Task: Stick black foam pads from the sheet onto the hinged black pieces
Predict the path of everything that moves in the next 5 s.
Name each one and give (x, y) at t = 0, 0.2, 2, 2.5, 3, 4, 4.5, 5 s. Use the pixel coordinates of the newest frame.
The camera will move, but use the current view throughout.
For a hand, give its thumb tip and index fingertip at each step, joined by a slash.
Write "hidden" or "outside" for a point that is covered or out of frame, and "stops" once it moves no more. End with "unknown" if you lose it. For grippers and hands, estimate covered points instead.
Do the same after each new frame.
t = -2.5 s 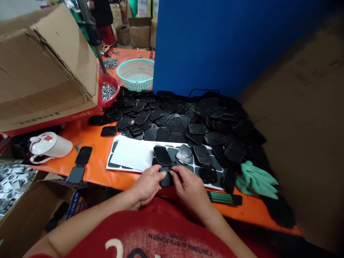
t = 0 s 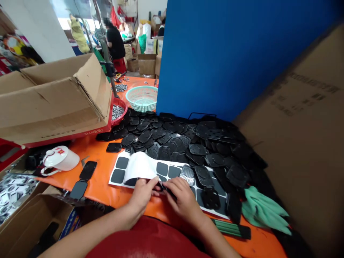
hinged black piece: (84, 180) (84, 180) hidden hidden outside (186, 196) (184, 197) (180, 194)
black foam pad: (162, 186) (166, 185) (202, 201) (292, 249) (233, 185) (206, 173) (206, 171) (200, 169)
right hand: (168, 191)/(163, 185) (170, 189)/(164, 180) (213, 229)/(211, 209) outside (229, 211)/(240, 188) (204, 189)/(209, 174) (203, 192)/(210, 174) (199, 194)/(207, 174)

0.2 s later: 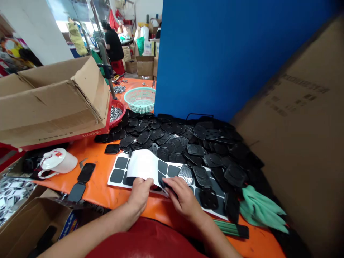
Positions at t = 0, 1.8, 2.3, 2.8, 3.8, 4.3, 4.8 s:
hinged black piece: (82, 182) hidden hidden outside (184, 196) (183, 197) (179, 195)
black foam pad: (164, 186) (199, 201) (288, 247) (230, 185) (204, 173) (204, 171) (197, 169)
right hand: (169, 189)/(162, 180) (211, 229)/(208, 209) outside/(306, 256) (226, 211)/(236, 188) (202, 189)/(207, 174) (201, 192)/(208, 174) (196, 194)/(205, 174)

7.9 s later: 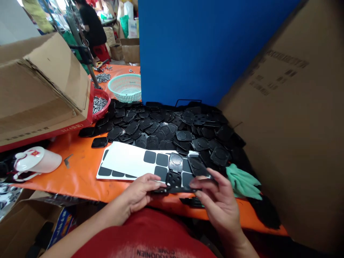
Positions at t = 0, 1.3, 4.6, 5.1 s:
hinged black piece: (175, 171) (175, 171) (174, 165) (163, 160)
hinged black piece: (172, 190) (163, 181) hidden hidden
black foam pad: (198, 167) (181, 171) hidden hidden
left hand: (160, 179)/(158, 178) (156, 177)/(154, 174) (172, 175)/(167, 169) (164, 162)/(156, 162)
right hand: (198, 189)/(206, 170) (182, 191)/(190, 173) (308, 238)/(337, 234) unknown

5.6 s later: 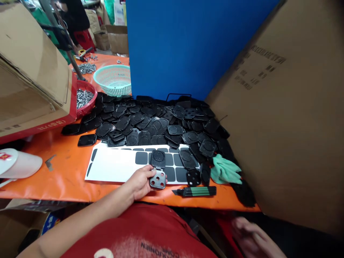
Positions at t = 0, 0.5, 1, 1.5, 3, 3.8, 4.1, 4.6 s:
hinged black piece: (158, 169) (160, 174) (160, 174) (161, 174) (161, 171) (159, 169) (156, 169) (158, 176)
black foam pad: hidden (165, 187) (163, 186) (163, 186) (160, 184) (158, 181) (154, 180) (153, 193)
left hand: (156, 169)/(157, 169) (152, 167)/(163, 173) (153, 166)/(160, 175) (153, 166)/(162, 173) (161, 180)/(163, 176) (160, 178)/(161, 172) (161, 187)/(161, 175) (165, 183)/(164, 181)
right hand: (236, 221)/(231, 217) (169, 185)/(171, 186) (167, 183)/(169, 186) (166, 183)/(169, 185) (167, 182)/(164, 185) (166, 176)/(162, 174) (161, 179)/(159, 184) (166, 174)/(162, 184)

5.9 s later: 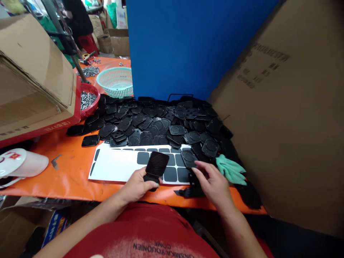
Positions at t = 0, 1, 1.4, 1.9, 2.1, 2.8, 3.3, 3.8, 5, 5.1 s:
hinged black piece: (192, 166) (183, 167) (167, 174) (153, 177) (153, 178) (149, 173) (147, 176) (168, 162) (159, 155) (159, 155)
white sheet of black foam pads: (136, 166) (136, 166) (136, 166) (136, 166) (136, 166) (136, 166) (136, 166) (136, 166) (135, 155) (136, 156)
right hand: (194, 168)/(193, 162) (187, 169)/(189, 156) (174, 176)/(173, 160) (157, 181)/(161, 166) (155, 179)/(158, 169) (160, 181)/(160, 185) (158, 184)/(160, 188) (174, 167)/(176, 164) (155, 171)/(147, 162) (155, 166)/(145, 158)

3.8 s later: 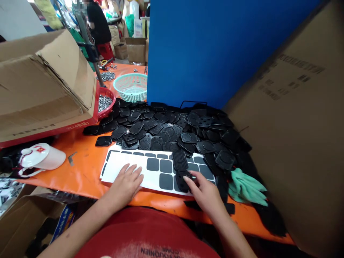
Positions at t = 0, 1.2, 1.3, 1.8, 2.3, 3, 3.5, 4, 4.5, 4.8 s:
hinged black piece: (182, 171) (181, 164) (181, 164) (181, 164) (181, 164) (181, 164) (181, 164) (180, 175) (165, 180) (158, 182)
white sheet of black foam pads: (145, 171) (146, 159) (147, 160) (154, 164) (151, 162) (152, 164) (144, 170) stops
black foam pad: (153, 164) (153, 164) (158, 161) (164, 163) (163, 165) (170, 168) (190, 165) (192, 164) (174, 194) (165, 197)
left hand: (138, 184)/(144, 177) (148, 164)/(146, 158) (151, 165)/(148, 157) (154, 167)/(155, 161) (153, 167)/(152, 160) (145, 165)/(144, 161) (153, 194)/(149, 203) (184, 185)/(178, 175) (161, 175)/(162, 186) (158, 174)/(158, 187)
right hand: (186, 176)/(187, 173) (166, 178)/(158, 168) (166, 173)/(157, 164) (167, 170)/(160, 170) (166, 170)/(158, 171) (181, 172)/(174, 172) (192, 176)/(193, 167) (187, 177)/(190, 165) (181, 188)/(180, 188) (173, 190)/(173, 193)

